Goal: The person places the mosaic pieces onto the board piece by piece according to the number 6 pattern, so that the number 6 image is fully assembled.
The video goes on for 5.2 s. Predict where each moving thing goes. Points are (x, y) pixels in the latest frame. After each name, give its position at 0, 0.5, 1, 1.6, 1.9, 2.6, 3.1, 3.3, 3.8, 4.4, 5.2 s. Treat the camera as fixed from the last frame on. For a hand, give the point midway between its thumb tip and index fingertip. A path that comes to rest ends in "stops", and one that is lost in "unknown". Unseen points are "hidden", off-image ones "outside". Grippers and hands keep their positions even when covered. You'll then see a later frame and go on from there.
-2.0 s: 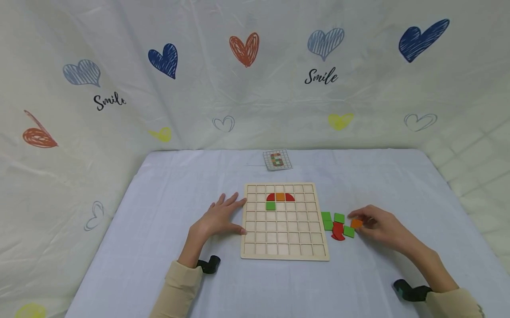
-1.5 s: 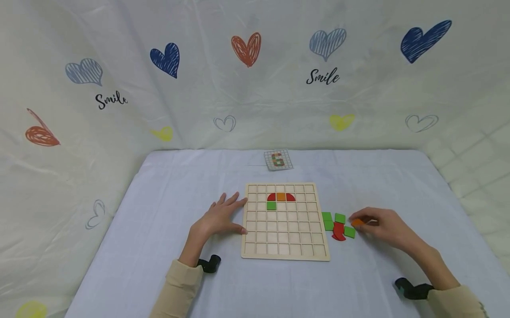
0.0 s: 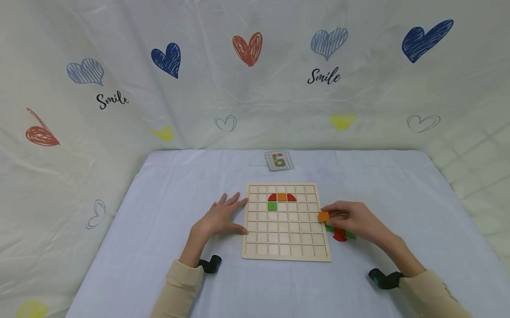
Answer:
orange square tile: (324, 216) (311, 216) (296, 215) (282, 214) (278, 215) (272, 215) stops
right hand: (331, 219) (319, 218) (304, 217) (291, 217) (285, 218) (280, 218) (280, 218) (281, 218) (298, 214) (320, 215) (333, 220)

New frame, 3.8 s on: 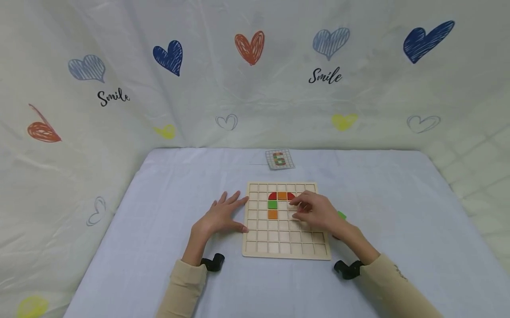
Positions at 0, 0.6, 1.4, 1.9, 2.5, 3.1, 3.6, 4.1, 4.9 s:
green square tile: (328, 215) (328, 215) (328, 215) (329, 218) (330, 218) (328, 217) (323, 213) (314, 212) (295, 211)
right hand: (299, 213) (320, 214) (333, 219) (333, 220) (334, 218) (334, 218) (330, 215) (321, 214) (302, 214)

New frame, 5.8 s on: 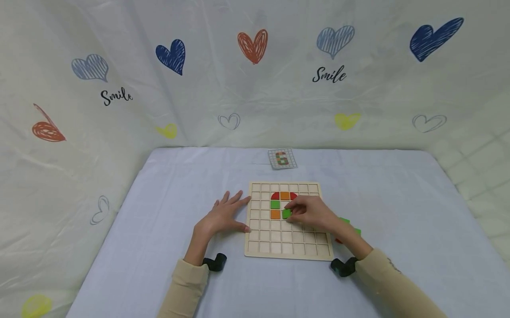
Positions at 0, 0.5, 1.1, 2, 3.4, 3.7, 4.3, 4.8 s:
right hand: (294, 217) (293, 217) (303, 213) (338, 215) (349, 240) (349, 241) (351, 243) (353, 245)

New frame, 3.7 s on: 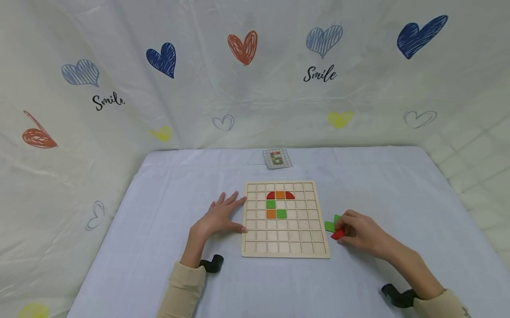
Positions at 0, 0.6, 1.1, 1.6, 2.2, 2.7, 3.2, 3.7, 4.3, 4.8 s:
red quarter-circle tile: (340, 231) (341, 233) (344, 234) (344, 233) (340, 231) (334, 225) (322, 220) (311, 216) (299, 212) (292, 212)
right hand: (344, 238) (346, 240) (348, 241) (347, 240) (346, 238) (339, 228) (328, 221) (316, 217) (306, 213) (301, 212)

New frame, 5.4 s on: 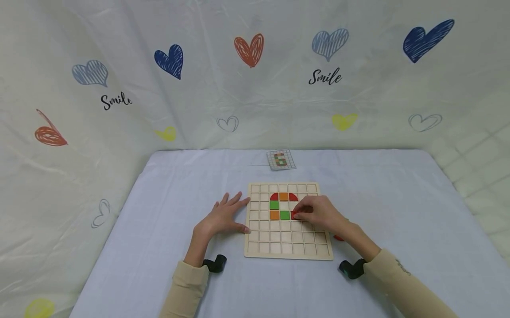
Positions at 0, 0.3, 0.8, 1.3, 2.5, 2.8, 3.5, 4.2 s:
green square tile: (332, 230) (332, 230) (332, 230) (332, 230) (333, 227) (332, 226) (330, 220) (322, 220)
right hand: (302, 216) (302, 216) (315, 215) (335, 219) (337, 229) (334, 229) (340, 221) (331, 222)

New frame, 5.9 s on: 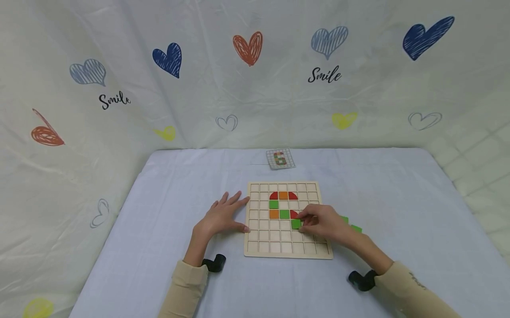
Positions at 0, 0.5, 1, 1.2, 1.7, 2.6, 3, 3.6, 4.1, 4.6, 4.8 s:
red quarter-circle tile: (340, 236) (340, 236) (340, 236) (340, 236) (340, 236) (337, 235) (337, 235) (334, 234) (332, 233) (324, 233) (319, 234)
right hand: (306, 227) (304, 227) (319, 227) (327, 228) (341, 234) (344, 236) (344, 237) (341, 237) (337, 235) (328, 235) (323, 235)

